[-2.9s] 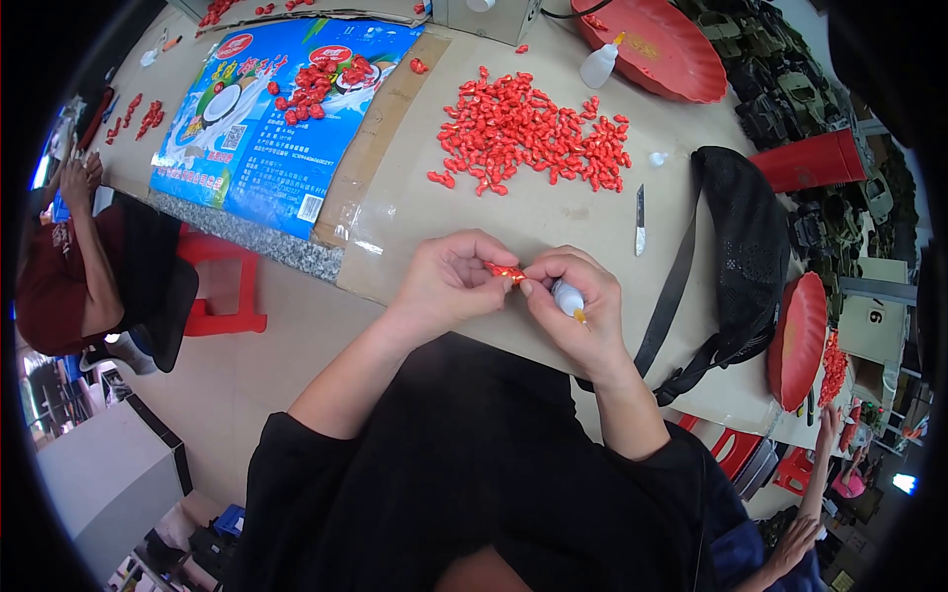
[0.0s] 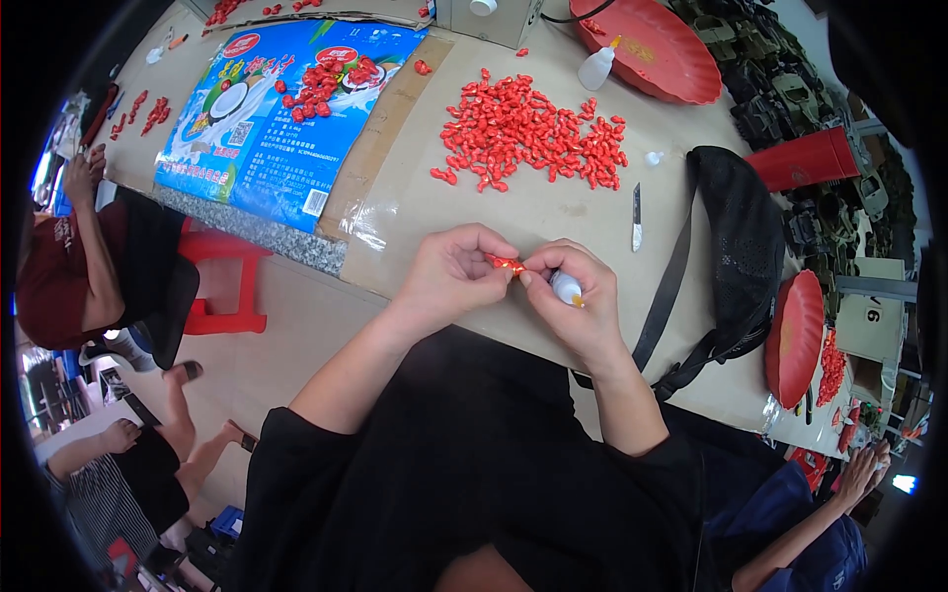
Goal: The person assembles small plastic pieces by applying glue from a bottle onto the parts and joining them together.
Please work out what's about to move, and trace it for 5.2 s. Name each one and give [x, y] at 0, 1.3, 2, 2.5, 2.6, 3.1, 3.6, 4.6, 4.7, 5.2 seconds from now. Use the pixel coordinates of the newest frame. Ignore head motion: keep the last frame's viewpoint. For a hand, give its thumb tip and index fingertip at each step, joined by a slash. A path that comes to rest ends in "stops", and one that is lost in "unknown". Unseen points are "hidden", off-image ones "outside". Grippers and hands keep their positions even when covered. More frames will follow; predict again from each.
white glue bottle with yellow nozzle: [566, 287] [576, 275] [569, 272] [579, 277] [579, 276] [573, 278] [614, 256] [586, 233] [584, 232] [594, 224]
small red plastic assembly: [508, 265] [513, 257] [512, 256] [521, 255] [517, 254] [514, 257] [548, 188] hidden hidden hidden
right hand: [530, 279]/[534, 272] [535, 261]/[532, 258] [528, 268]/[529, 261] [534, 265]/[537, 251] [535, 267]/[539, 254] [530, 272]/[535, 260] [582, 250]/[594, 232] [584, 232]/[595, 223] [578, 228]/[590, 220] [573, 225]/[603, 212]

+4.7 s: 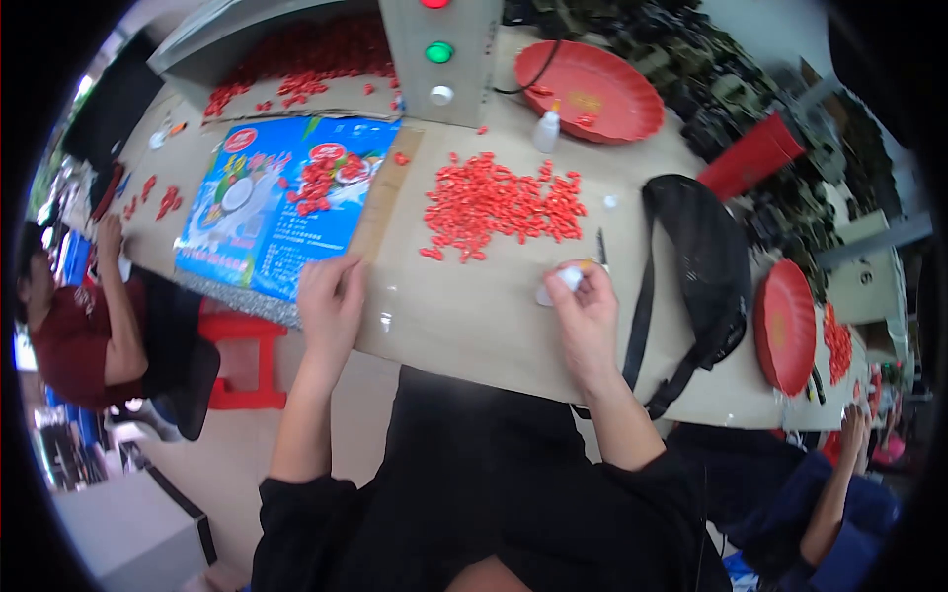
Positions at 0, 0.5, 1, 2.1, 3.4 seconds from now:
white glue bottle with yellow nozzle: [560, 284] [567, 276] [642, 238] [566, 276] [580, 279]
left hand: [358, 270]/[359, 266] [447, 332]/[447, 325] [392, 266]/[393, 258] [376, 170]/[374, 165] [381, 198]/[395, 186]
right hand: [554, 282]/[564, 272] [548, 280]/[575, 264] [646, 223]/[643, 220] [573, 279]/[572, 250] [584, 288]/[582, 260]

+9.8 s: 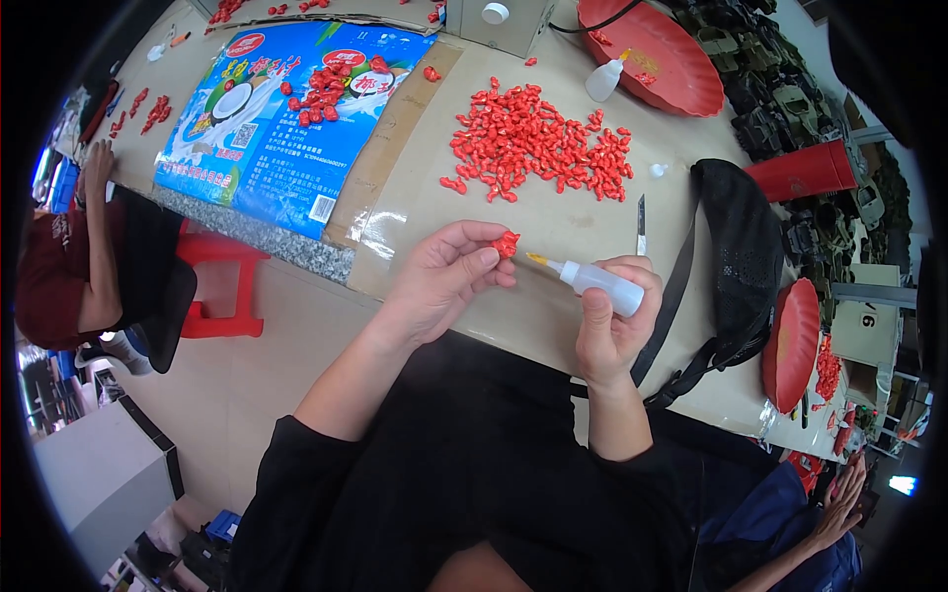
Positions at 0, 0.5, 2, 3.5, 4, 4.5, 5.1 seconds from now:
right hand: [595, 290]/[614, 271] [591, 291]/[613, 270] [601, 292]/[619, 273] [603, 272]/[608, 258] stops

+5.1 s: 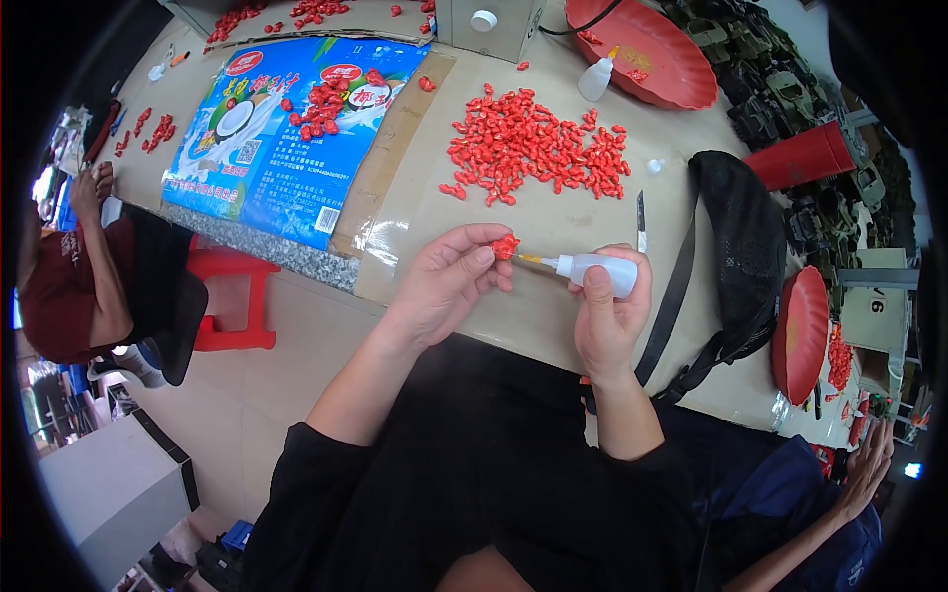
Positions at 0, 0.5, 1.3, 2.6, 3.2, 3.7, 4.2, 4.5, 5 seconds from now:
white glue bottle with yellow nozzle: [598, 272] [599, 270] [599, 273] hidden [608, 270] [602, 273] [646, 256] [606, 233] [544, 171]
small red plastic piece: [504, 247] [504, 247] [504, 247] [504, 246] [500, 246] [499, 247] [514, 244] [475, 238] [464, 227]

